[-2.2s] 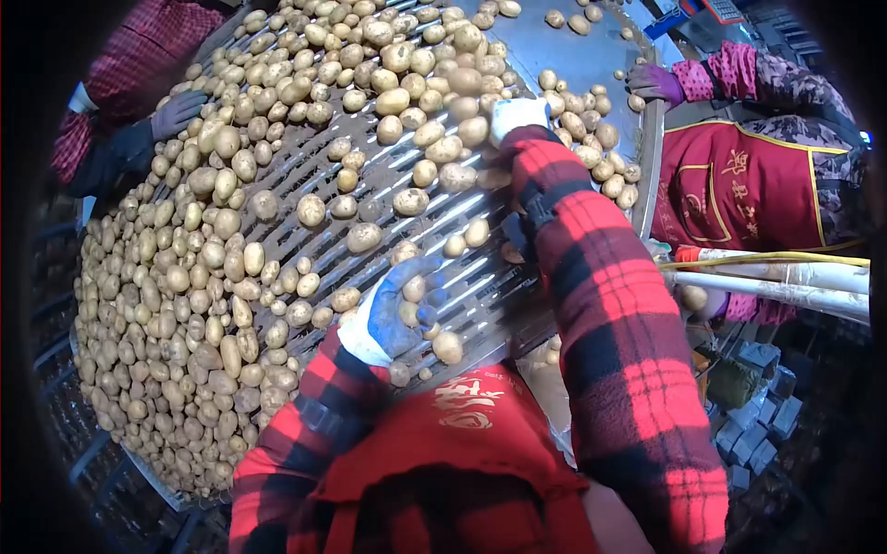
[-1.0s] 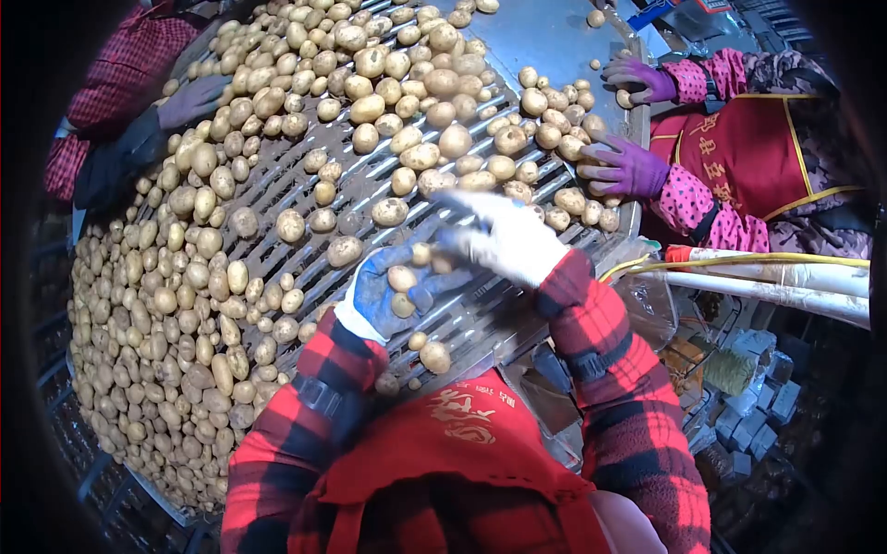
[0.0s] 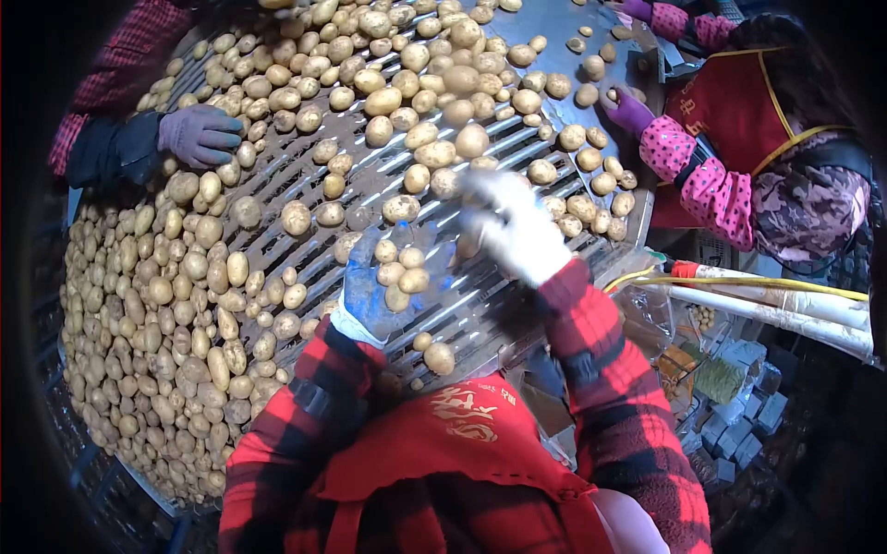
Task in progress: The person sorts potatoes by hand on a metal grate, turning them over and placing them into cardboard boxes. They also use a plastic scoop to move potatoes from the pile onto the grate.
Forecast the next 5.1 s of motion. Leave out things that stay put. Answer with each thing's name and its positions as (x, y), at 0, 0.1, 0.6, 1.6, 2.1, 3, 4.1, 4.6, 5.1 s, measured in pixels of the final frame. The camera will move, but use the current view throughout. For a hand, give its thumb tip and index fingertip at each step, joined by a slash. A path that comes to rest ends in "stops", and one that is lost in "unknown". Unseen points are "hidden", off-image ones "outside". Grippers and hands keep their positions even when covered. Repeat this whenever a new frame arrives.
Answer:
handful of small potatoes: (399, 274) (396, 280) (401, 282) (402, 292) (501, 341) hidden hidden hidden hidden
few small potatoes: hidden hidden hidden (576, 159) (680, 355) hidden hidden hidden hidden
small round potato: (413, 280) (410, 286) (414, 290) (417, 299) (508, 348) hidden hidden hidden hidden
left hand: (379, 239)/(388, 239) (392, 242)/(402, 254) (430, 288)/(445, 264) (390, 272)/(416, 258) (493, 299)/(523, 300) (576, 320)/(586, 278) (415, 352)/(420, 324) (340, 423)/(314, 398) (340, 426)/(313, 404)
right hand: (474, 212)/(473, 182) (511, 154)/(523, 133) (503, 132)/(519, 109) (587, 144)/(576, 129) (696, 349)/(691, 340) (584, 286)/(566, 262) (470, 388)/(457, 359) (415, 256)/(400, 229) (341, 238)/(310, 234)

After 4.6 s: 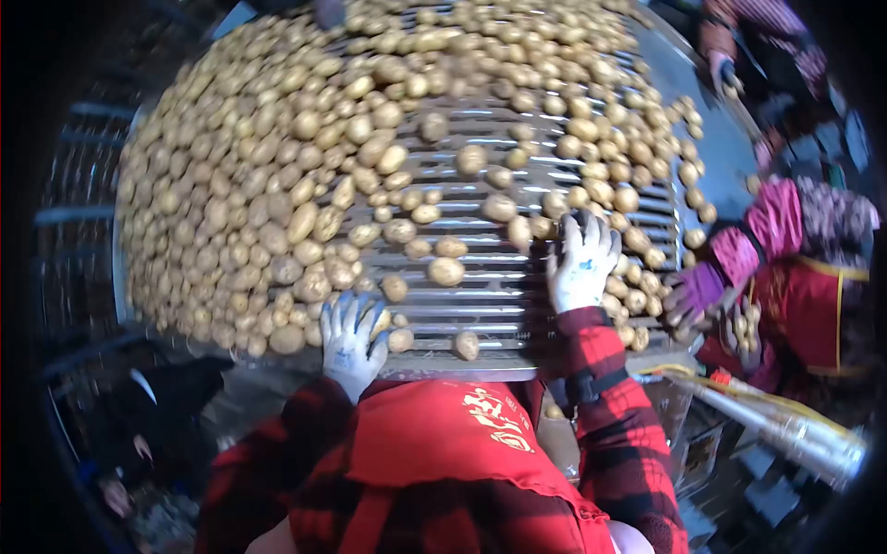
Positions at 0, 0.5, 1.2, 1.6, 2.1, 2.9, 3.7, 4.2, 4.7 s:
heap of potatoes: (249, 201) (249, 201) (169, 214) (184, 216) (253, 171) (244, 224) (354, 161) (536, 145) (413, 132)
left hand: (380, 342)/(378, 304) (381, 343)/(373, 308) (135, 223)/(126, 218) (154, 191)/(143, 195) (246, 155)/(243, 147) (175, 268)/(177, 249) (311, 189)/(306, 156) (379, 154)/(400, 126) (160, 216)/(145, 207)
right hand: (551, 248)/(557, 220) (500, 198)/(478, 178) (168, 196)/(154, 180) (135, 196)/(129, 183) (263, 135)/(273, 116) (228, 346)/(216, 336) (307, 265)/(307, 246) (510, 186)/(515, 171) (268, 188)/(262, 161)

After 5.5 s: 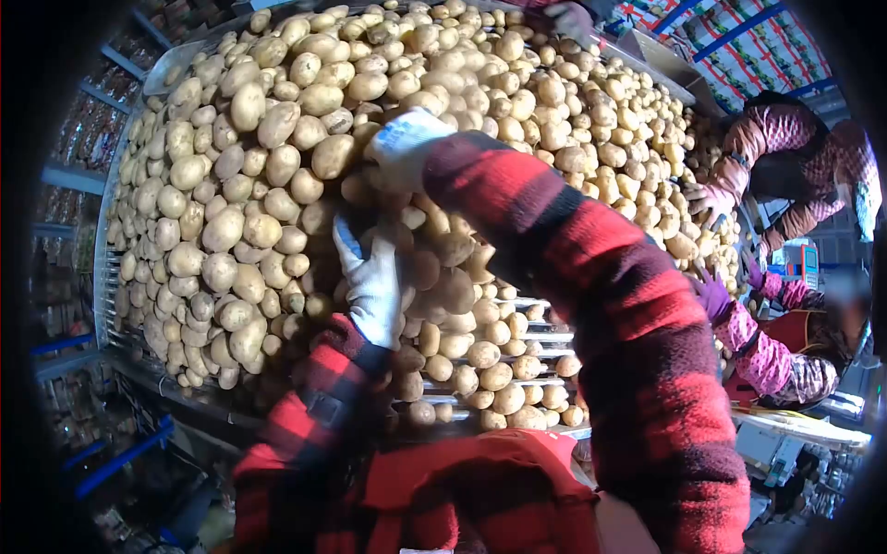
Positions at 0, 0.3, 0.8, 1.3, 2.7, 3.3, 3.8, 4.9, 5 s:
heap of potatoes: (443, 208) (521, 201) (605, 246) (596, 293) (708, 308) (720, 308) (708, 281) (715, 252) (699, 252)
left hand: (379, 226)/(344, 216) (505, 241)/(477, 219) (575, 334)/(585, 287) (472, 358)/(518, 318) (665, 225)/(688, 207) (539, 393)/(573, 357) (530, 405)/(568, 365) (680, 298)/(701, 276) (664, 336)/(686, 314)
right hand: (372, 173)/(387, 164) (484, 208)/(495, 202) (644, 300)/(664, 266) (507, 414)/(558, 377) (664, 393)/(695, 383) (628, 403)/(653, 393) (627, 394)/(654, 375) (701, 312)/(723, 293) (687, 350)/(704, 328)

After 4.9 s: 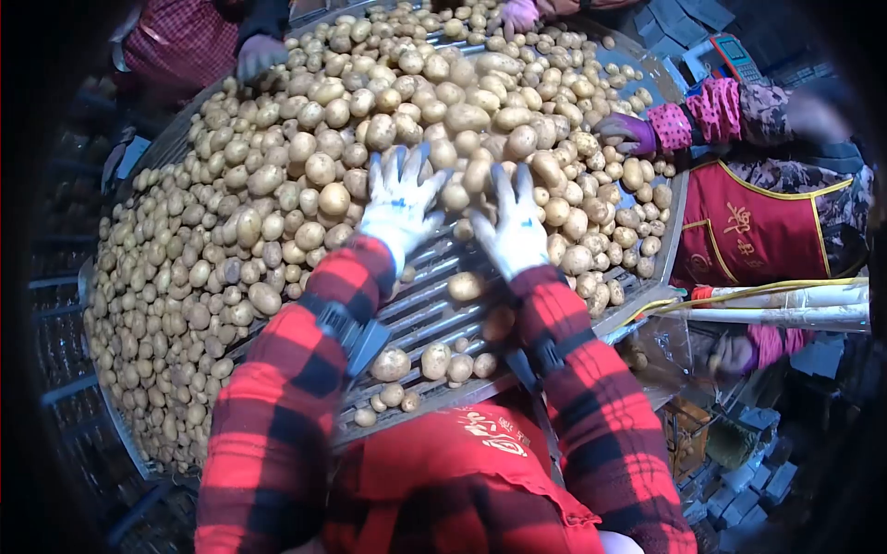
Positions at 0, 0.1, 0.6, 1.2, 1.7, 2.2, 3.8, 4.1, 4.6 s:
heap of potatoes: (437, 132) (377, 147) stops
large smooth potato: hidden hidden hidden hidden (389, 271) (372, 301) (381, 313) (373, 312) (379, 324)
left hand: (440, 221)/(449, 174) (429, 285)/(438, 241) (418, 321)/(423, 302) (402, 296)/(404, 266) (367, 247)/(403, 240) (371, 275)/(389, 257) (394, 302)/(408, 295) (374, 279)/(407, 273) (394, 328)/(398, 296)
right hand: (475, 220)/(493, 172) (471, 286)/(479, 241) (437, 321)/(432, 286) (459, 130)/(449, 106) (407, 216)/(388, 185) (382, 226)/(375, 202) (392, 267)/(384, 240) (458, 197)/(457, 170) (483, 72)/(488, 56)

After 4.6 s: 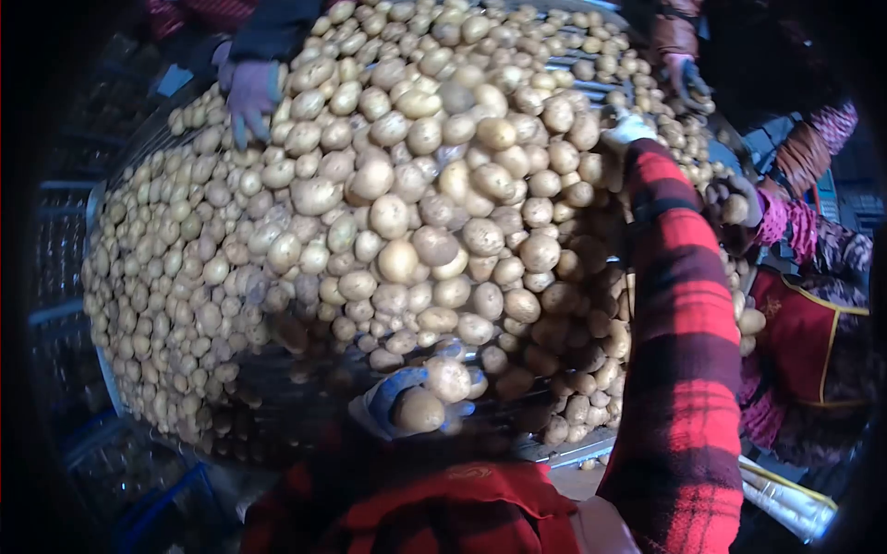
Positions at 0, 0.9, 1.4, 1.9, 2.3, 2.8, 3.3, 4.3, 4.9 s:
large smooth potato: (419, 410) (493, 451) outside hidden hidden hidden hidden hidden hidden
large blemished potato: (448, 378) (476, 404) (533, 494) outside (603, 534) hidden hidden hidden hidden
large yellow potato: hidden (479, 425) outside hidden hidden hidden hidden hidden hidden
large round pale potato: hidden hidden (439, 387) (439, 387) (439, 387) (428, 380) (509, 491) hidden hidden
round brownish potato: hidden hidden (556, 429) (556, 429) (556, 429) (556, 429) (556, 429) (553, 426) (595, 524)
left hand: (435, 420)/(444, 383) (480, 438)/(472, 390) (523, 512)/(544, 471) outside/(582, 548) (493, 522)/(514, 510) (431, 472)/(436, 450) (462, 483)/(474, 469) (478, 482)/(496, 466) (465, 444)/(484, 426)
right hand: (600, 132)/(608, 112) (534, 433)/(486, 412) outside (586, 553)/(592, 533) (611, 540)/(616, 536) (427, 431)/(426, 411) (524, 512)/(518, 482) (539, 442)/(561, 423) (604, 529)/(610, 530)

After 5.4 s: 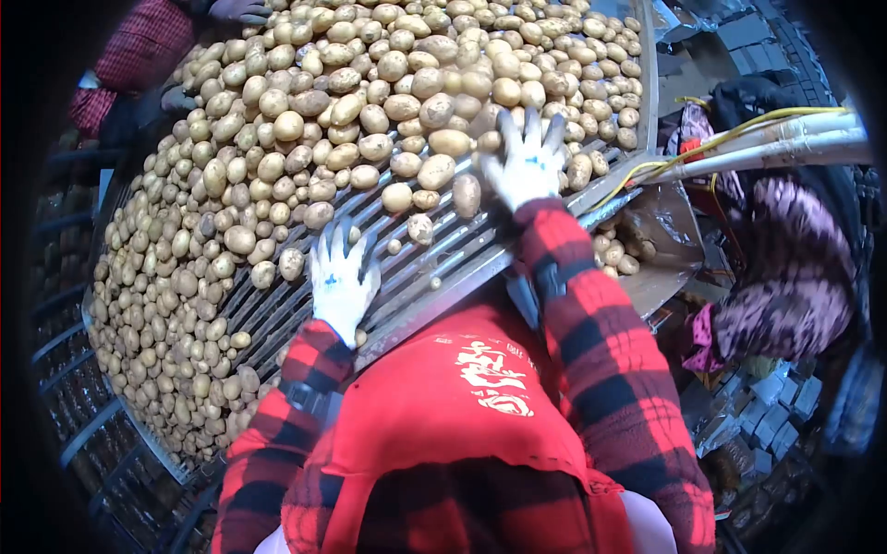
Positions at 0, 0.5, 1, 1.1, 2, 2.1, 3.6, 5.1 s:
oval brownish potato: (467, 194) (514, 227) (567, 269) (560, 274) (626, 364) (643, 369) hidden hidden
left hand: (370, 267)/(363, 235) (417, 275)/(425, 248) (543, 280)/(555, 240) (561, 293)/(566, 245) (488, 304)/(513, 262) (488, 305)/(512, 261) (395, 264)/(397, 240) (238, 239)/(260, 208)
right hand: (493, 158)/(503, 119) (467, 200)/(470, 166) (567, 295)/(576, 249) (556, 304)/(577, 255) (650, 360)/(647, 347) (668, 368)/(663, 358) (433, 63)/(428, 41) (254, 130)/(241, 118)

